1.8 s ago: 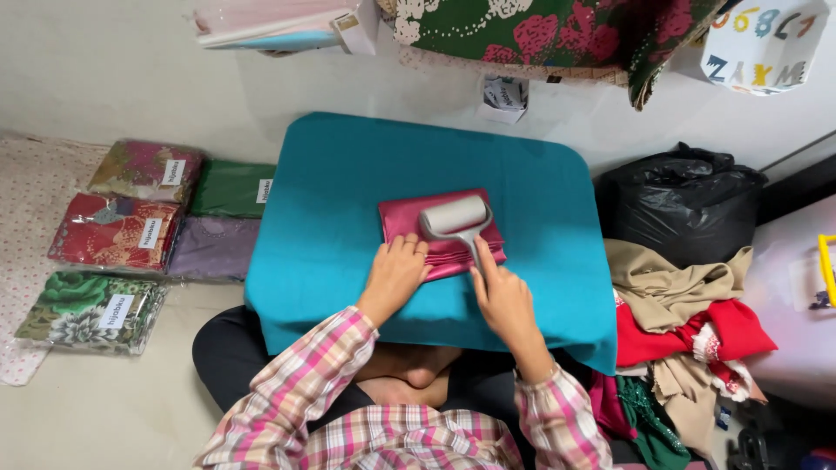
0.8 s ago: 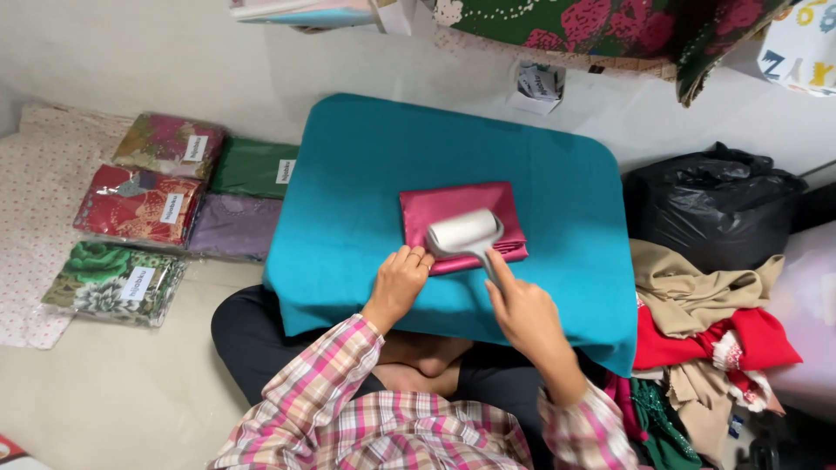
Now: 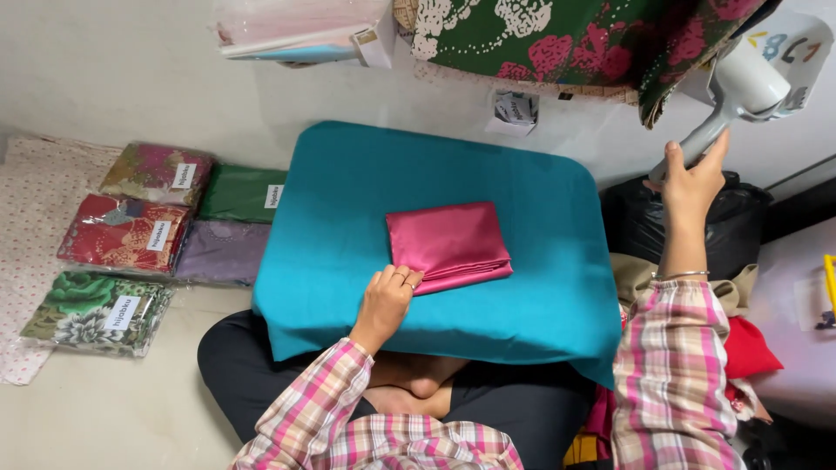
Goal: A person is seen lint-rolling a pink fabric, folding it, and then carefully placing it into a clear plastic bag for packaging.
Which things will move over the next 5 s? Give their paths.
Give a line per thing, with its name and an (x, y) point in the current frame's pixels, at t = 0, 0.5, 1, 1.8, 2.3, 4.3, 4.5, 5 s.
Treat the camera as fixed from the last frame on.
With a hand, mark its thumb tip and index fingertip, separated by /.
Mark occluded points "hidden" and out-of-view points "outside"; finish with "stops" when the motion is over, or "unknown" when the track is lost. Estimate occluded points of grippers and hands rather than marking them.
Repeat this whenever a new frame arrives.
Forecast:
left hand: (410, 283)/(421, 271) (418, 275)/(426, 264) (423, 264)/(426, 261) (425, 277)/(424, 281) (445, 265)/(435, 233) (441, 255)/(437, 221) stops
right hand: (675, 145)/(724, 120) (704, 169)/(694, 161) (492, 270)/(500, 232) (465, 236)/(461, 210) (440, 252)/(435, 224) outside/(832, 27) outside outside/(835, 6)

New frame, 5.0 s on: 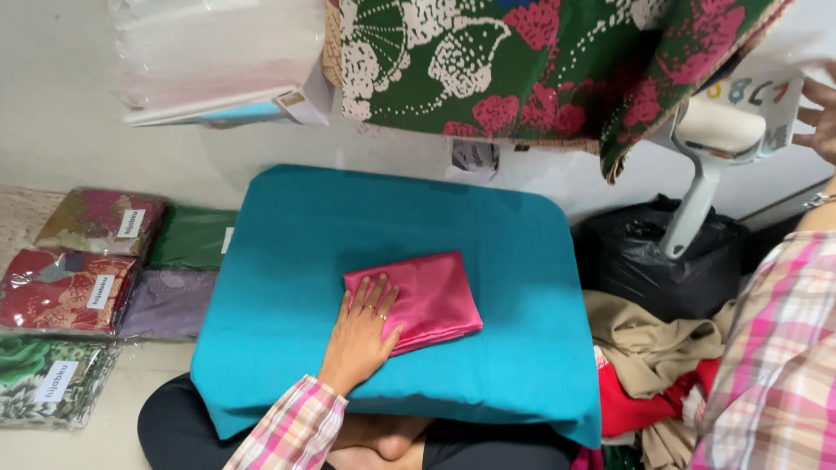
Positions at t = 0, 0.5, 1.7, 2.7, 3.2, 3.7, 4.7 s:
clear plastic bag: hidden hidden hidden (322, 422) (282, 375) (298, 362) (252, 363)
clear plastic bag: hidden hidden hidden (369, 300) (377, 263) hidden hidden
left hand: (402, 326)/(398, 288) (419, 339)/(413, 301) outside (267, 410)/(282, 406) (235, 356)/(181, 336) (275, 345)/(261, 323) (216, 353)/(211, 331)
right hand: (824, 72)/(806, 58) (730, 229)/(711, 220) (416, 357)/(411, 334) (382, 383)/(374, 359) (412, 248)/(411, 241) outside (244, 57)/outside

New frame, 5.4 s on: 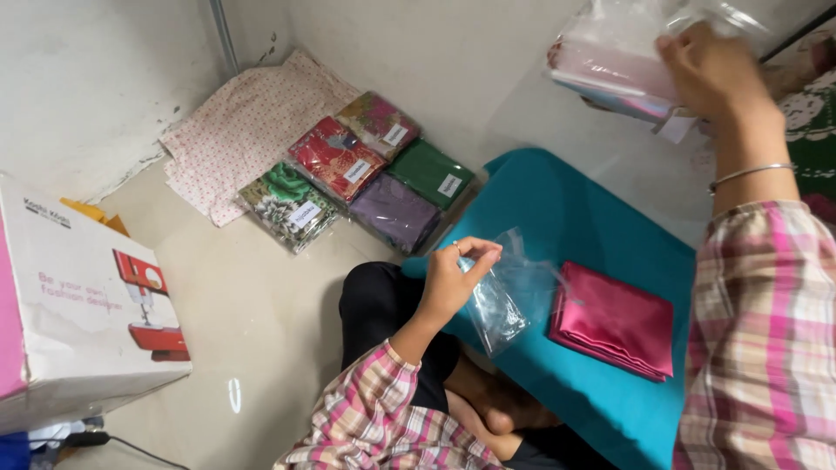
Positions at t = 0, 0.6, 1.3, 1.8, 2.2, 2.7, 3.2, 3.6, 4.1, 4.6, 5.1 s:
folded pink satin fabric: (613, 320) (613, 320) (606, 312) (610, 319) (676, 343) (623, 394) (602, 394) (597, 384) (590, 375) (588, 357) (584, 339)
clear plastic bag: (507, 290) (517, 257) (527, 239) (498, 247) (505, 246) (515, 268) (519, 275) (524, 272) (530, 269) (547, 275) (530, 260)
left hand: (497, 253)/(500, 252) (493, 220)/(487, 215) (541, 307)/(546, 303) (525, 306)/(522, 291) (529, 307)/(527, 305) (539, 323)/(541, 324) (534, 316)/(551, 321) (530, 335)/(557, 320) (548, 339)/(574, 326) (569, 355)/(604, 346) (541, 289)/(483, 275)
right hand: (665, 37)/(678, 50) (654, 190)/(654, 184) (606, 342)/(607, 319) (607, 350)/(605, 324) (684, 352)/(700, 363) (637, 402)/(642, 413) (609, 400)/(617, 408) (598, 388)/(613, 395) (586, 390)/(592, 382) (592, 366)/(588, 356) (593, 349)/(588, 336)

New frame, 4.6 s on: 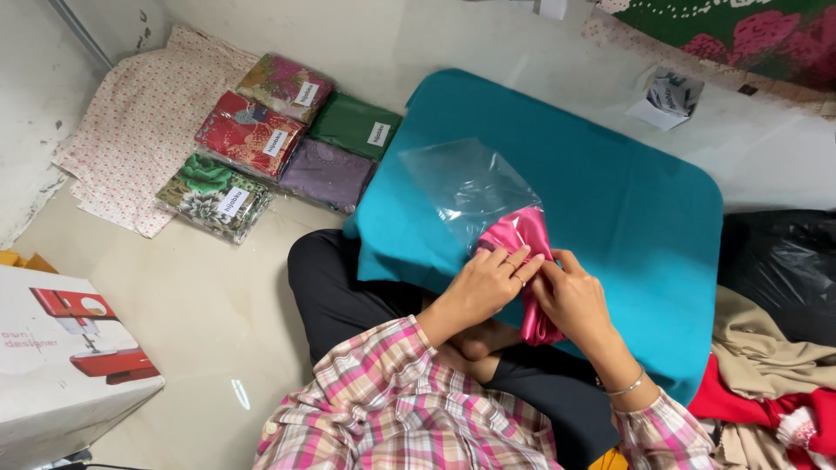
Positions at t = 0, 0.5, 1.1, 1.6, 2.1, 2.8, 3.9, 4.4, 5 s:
folded pink satin fabric: (529, 269) (522, 253) (509, 250) (514, 241) (518, 243) (516, 242) (534, 260) (549, 269) (542, 264)
clear plastic bag: (475, 200) (457, 189) (443, 182) (447, 167) (449, 163) (449, 161) (456, 181) (457, 186) (454, 190)
left hand: (514, 273)/(542, 255) (471, 216)/(418, 218) (460, 207)/(438, 226) (495, 212)/(476, 204) (490, 226)/(475, 202) (493, 221)/(478, 202) (493, 211)/(501, 211) (491, 219)/(495, 225) (485, 224)/(495, 235)
right hand: (539, 277)/(536, 269) (535, 260)/(531, 250) (518, 259)/(515, 246) (501, 259)/(508, 224) (493, 267)/(498, 239) (494, 261)/(499, 240) (599, 280)/(573, 272) (568, 309)/(569, 302) (567, 303)/(569, 293)

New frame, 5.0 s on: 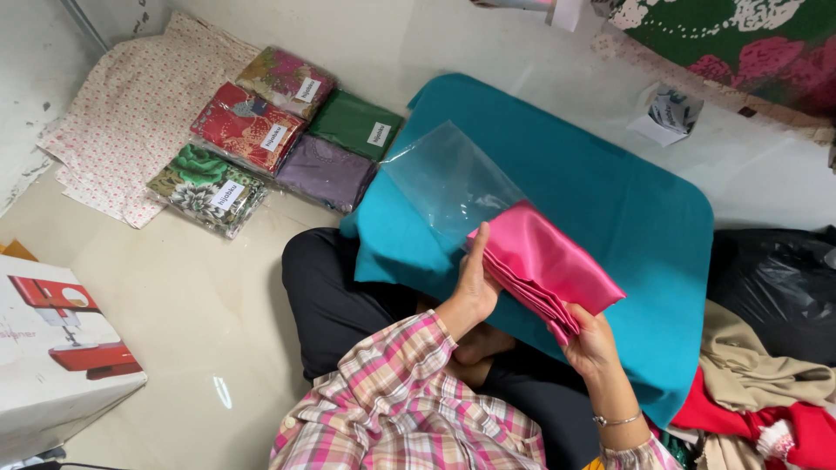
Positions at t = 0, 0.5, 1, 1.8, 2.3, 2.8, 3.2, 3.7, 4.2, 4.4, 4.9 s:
folded pink satin fabric: (543, 269) (533, 264) (532, 268) (513, 247) (495, 234) (477, 202) (473, 202) (468, 201) (431, 211) (452, 211) (474, 228)
clear plastic bag: (457, 191) (457, 198) (460, 195) (491, 220) (485, 219) (482, 215) (479, 217) (475, 216) (466, 210) (483, 218) (497, 233)
left hand: (487, 226)/(496, 238) (504, 250)/(496, 254) (509, 254)/(488, 233) (526, 276)/(520, 268) (515, 275)/(515, 271) (507, 296)/(509, 281) (500, 326)/(474, 310) (476, 276)/(484, 266) (540, 161)/(536, 152) (567, 191)/(563, 182) (490, 199)/(495, 174)
right hand: (562, 309)/(565, 299) (550, 300)/(553, 289) (553, 307)/(557, 294) (534, 279)/(537, 271) (516, 266)/(517, 269) (492, 234)/(492, 235) (509, 247)/(504, 248) (502, 318)/(504, 264) (537, 258)/(524, 248) (555, 265)/(550, 254) (551, 259)/(550, 233)

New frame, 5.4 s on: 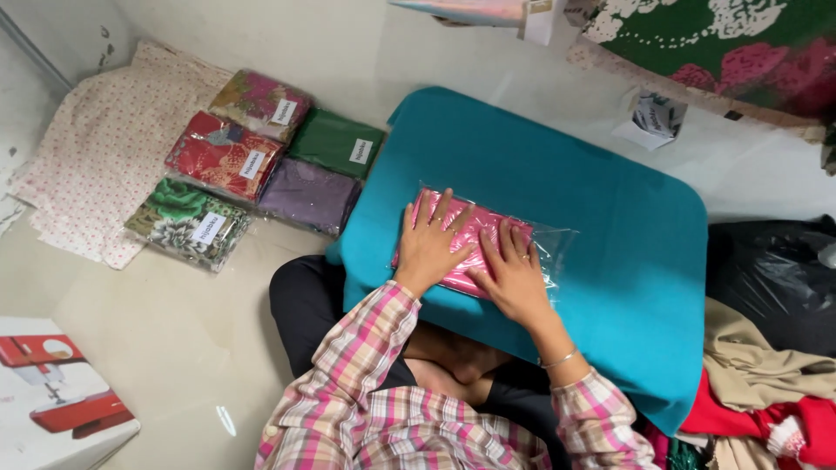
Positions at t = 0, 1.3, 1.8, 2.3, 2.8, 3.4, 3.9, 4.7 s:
clear plastic bag: (486, 249) (486, 249) (479, 255) (477, 262) stops
small white brand label card: hidden (638, 205) (598, 299) (522, 270) (452, 253) (454, 256) (445, 244) (430, 229)
left hand: (475, 245)/(473, 204) (500, 265)/(524, 242) (552, 315)/(553, 303) (555, 319)/(556, 312) (557, 324)/(561, 324) (560, 325)/(563, 326) (556, 328)/(559, 329) (526, 298)/(516, 290)
right hand: (469, 270)/(481, 231) (657, 207)/(651, 195) (606, 300)/(609, 286) (538, 282)/(538, 267) (487, 277)/(472, 242) (498, 297)/(484, 268) (463, 272)/(446, 246) (451, 265)/(437, 234)

